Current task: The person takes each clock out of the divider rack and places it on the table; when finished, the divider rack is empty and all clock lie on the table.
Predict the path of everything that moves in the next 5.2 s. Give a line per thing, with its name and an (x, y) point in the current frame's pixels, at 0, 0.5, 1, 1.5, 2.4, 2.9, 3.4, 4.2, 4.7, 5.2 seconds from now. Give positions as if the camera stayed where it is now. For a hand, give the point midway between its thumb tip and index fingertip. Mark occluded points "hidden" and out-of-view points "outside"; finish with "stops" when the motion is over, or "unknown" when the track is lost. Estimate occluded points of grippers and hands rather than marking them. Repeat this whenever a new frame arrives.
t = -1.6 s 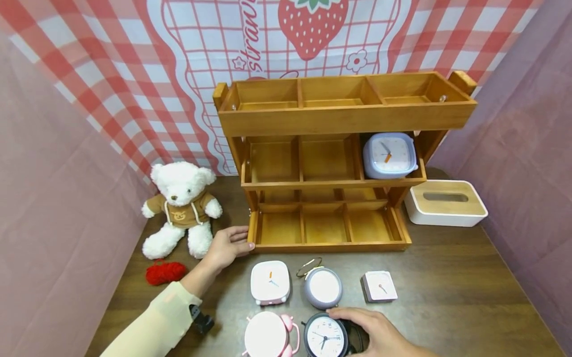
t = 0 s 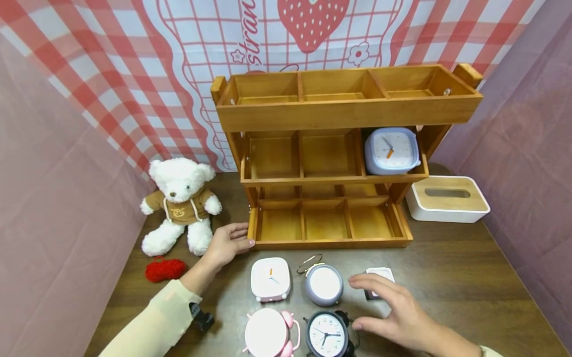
light blue square alarm clock: (391, 151) (391, 151) (391, 151) (391, 151) (391, 150) (392, 150) (396, 149) (398, 201) (395, 276) (394, 321)
right hand: (351, 305) (379, 232) (403, 181) (401, 167) (398, 157) (395, 157) (401, 152) (412, 209) (410, 277) (405, 317)

